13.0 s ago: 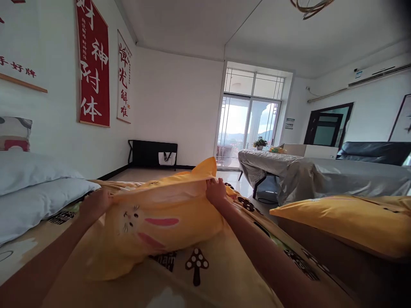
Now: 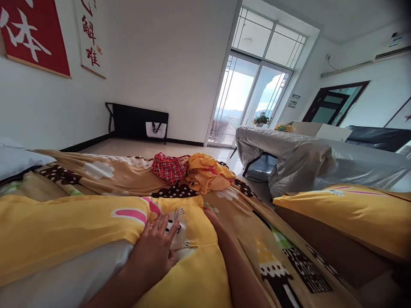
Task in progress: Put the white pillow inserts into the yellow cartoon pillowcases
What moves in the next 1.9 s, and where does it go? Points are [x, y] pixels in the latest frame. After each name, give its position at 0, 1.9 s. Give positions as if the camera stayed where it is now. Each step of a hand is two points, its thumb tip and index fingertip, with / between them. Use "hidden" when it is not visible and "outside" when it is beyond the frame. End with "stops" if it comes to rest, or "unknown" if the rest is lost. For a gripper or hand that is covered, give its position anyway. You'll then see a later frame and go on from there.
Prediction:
yellow cartoon pillowcase: [106, 231] [121, 300]
white pillow insert: [80, 275] [59, 283]
left hand: [169, 250]/[178, 221] [170, 235]/[175, 221]

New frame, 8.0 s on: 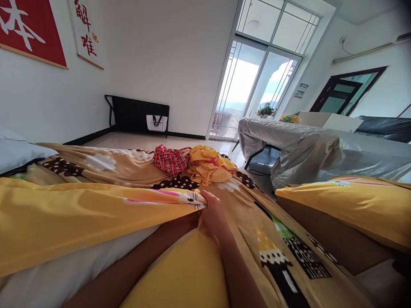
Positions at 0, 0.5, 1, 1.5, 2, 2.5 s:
right hand: [206, 209]/[196, 202] [199, 205]/[192, 201] [201, 204]/[191, 194] stops

